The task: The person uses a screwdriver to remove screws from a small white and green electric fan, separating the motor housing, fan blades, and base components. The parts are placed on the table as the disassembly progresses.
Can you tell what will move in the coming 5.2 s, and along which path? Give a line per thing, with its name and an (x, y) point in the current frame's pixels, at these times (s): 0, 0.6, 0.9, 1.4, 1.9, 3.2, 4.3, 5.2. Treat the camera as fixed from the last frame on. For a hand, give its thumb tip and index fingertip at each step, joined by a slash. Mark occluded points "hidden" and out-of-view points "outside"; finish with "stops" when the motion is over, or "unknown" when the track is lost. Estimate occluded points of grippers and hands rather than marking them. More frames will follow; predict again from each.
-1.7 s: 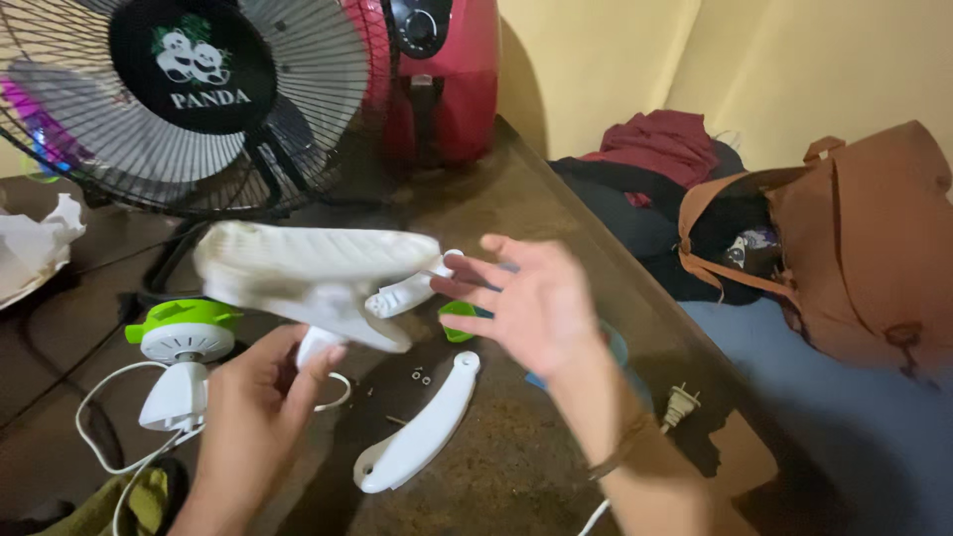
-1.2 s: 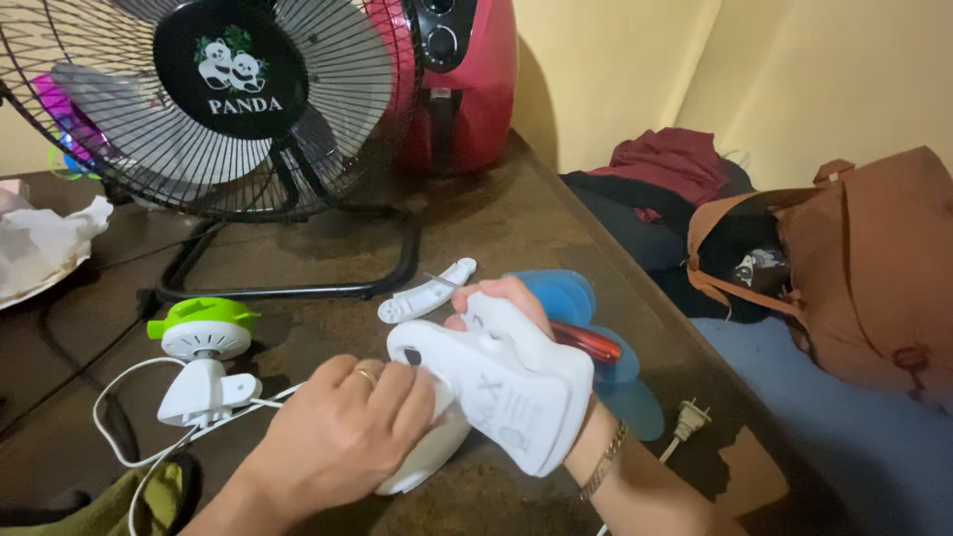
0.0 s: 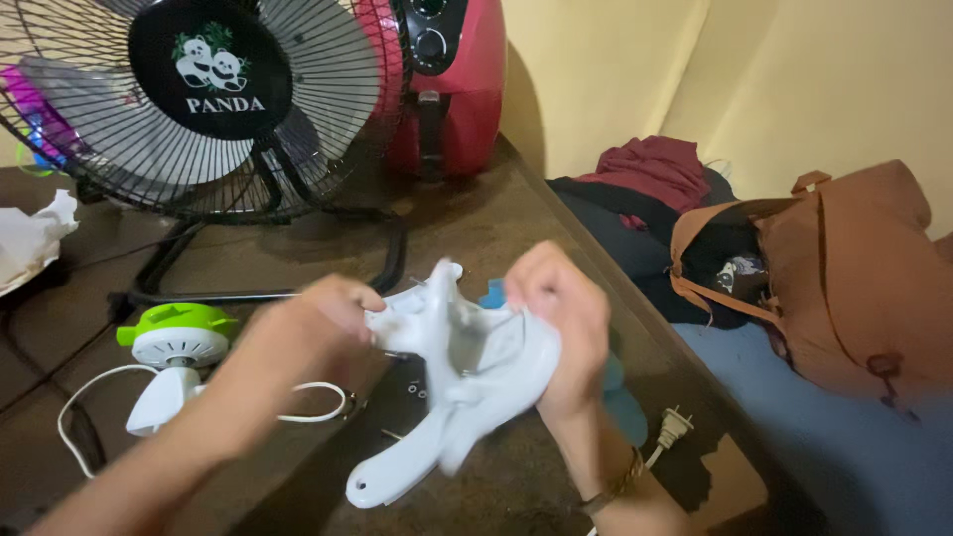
white plastic fan clamp base: (469, 362) (471, 401) (500, 438) (456, 400) (503, 399) (476, 396) (359, 307) (413, 307)
left hand: (356, 303)/(385, 333) (411, 295)/(413, 359) (508, 362)/(480, 342) (412, 308)/(422, 354) (468, 373)/(449, 354) (416, 313)/(429, 367) (283, 335)/(330, 340) (400, 384)/(396, 365)
right hand: (545, 309)/(537, 315) (580, 324)/(524, 359) (531, 313)/(499, 367) (551, 414)/(511, 395) (597, 280)/(534, 333) (585, 347)/(526, 369) (436, 340)/(452, 285) (422, 356)/(419, 344)

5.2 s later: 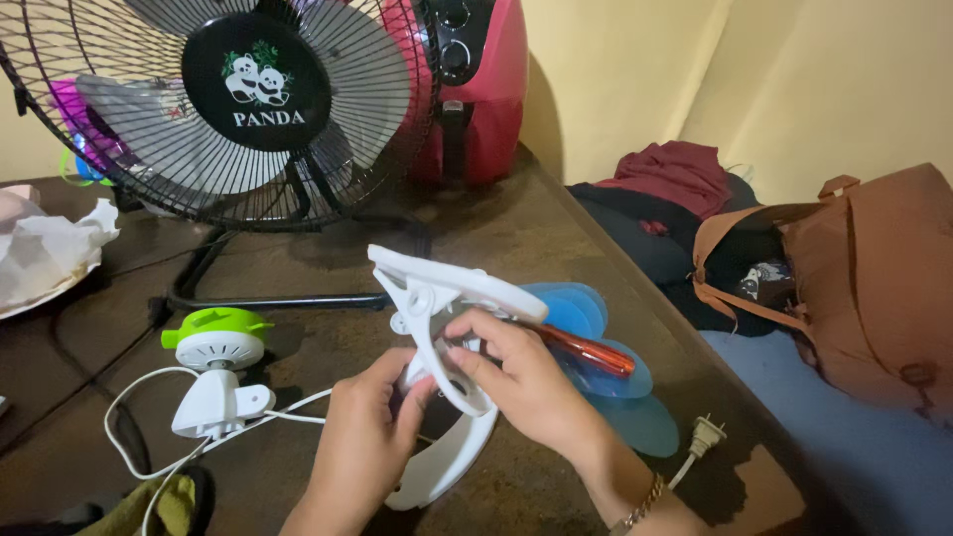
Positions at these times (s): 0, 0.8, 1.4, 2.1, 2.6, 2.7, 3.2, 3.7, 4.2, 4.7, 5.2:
white plastic fan clamp base: (444, 310) (467, 309) (422, 307) (430, 293) (335, 280) (351, 293) (426, 295) (443, 293) (361, 320) (304, 313) (270, 323)
red-orange handled screwdriver: (545, 331) (545, 331) (545, 331) (545, 331) (545, 331) (545, 331) (545, 331) (545, 331) (515, 319) (518, 310) (449, 319)
left hand: (431, 385)/(427, 366) (431, 382)/(422, 381) (413, 378)/(403, 360) (423, 361)/(414, 339) (377, 348)/(384, 330) (383, 348)/(381, 327) (396, 364)/(388, 336) (428, 365)/(412, 347) (343, 342)/(385, 317) (321, 330)/(312, 310) (276, 337)/(257, 319)
right hand: (453, 357)/(449, 346) (462, 366)/(435, 351) (453, 356)/(432, 348) (453, 322)/(435, 315) (496, 294)/(481, 281) (469, 319)/(449, 304) (453, 340)/(444, 306) (461, 330)/(443, 322) (492, 346)/(491, 339) (564, 336)/(571, 322) (547, 346)/(532, 316)

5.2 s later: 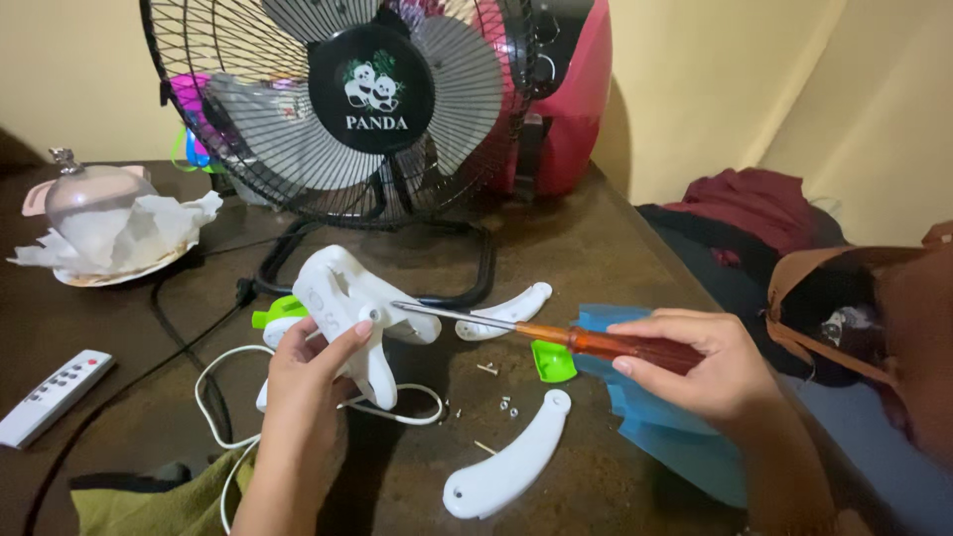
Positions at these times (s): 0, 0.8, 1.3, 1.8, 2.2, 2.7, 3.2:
red-orange handled screwdriver: (548, 333) (545, 340) (540, 343) (533, 346) (540, 350) (538, 346) (529, 283)
right hand: (624, 370)/(611, 337) (621, 375)/(607, 343) (616, 378)/(608, 348) (607, 375)/(598, 362) (613, 388)/(606, 351) (614, 384)/(606, 339) (617, 295)/(600, 269)

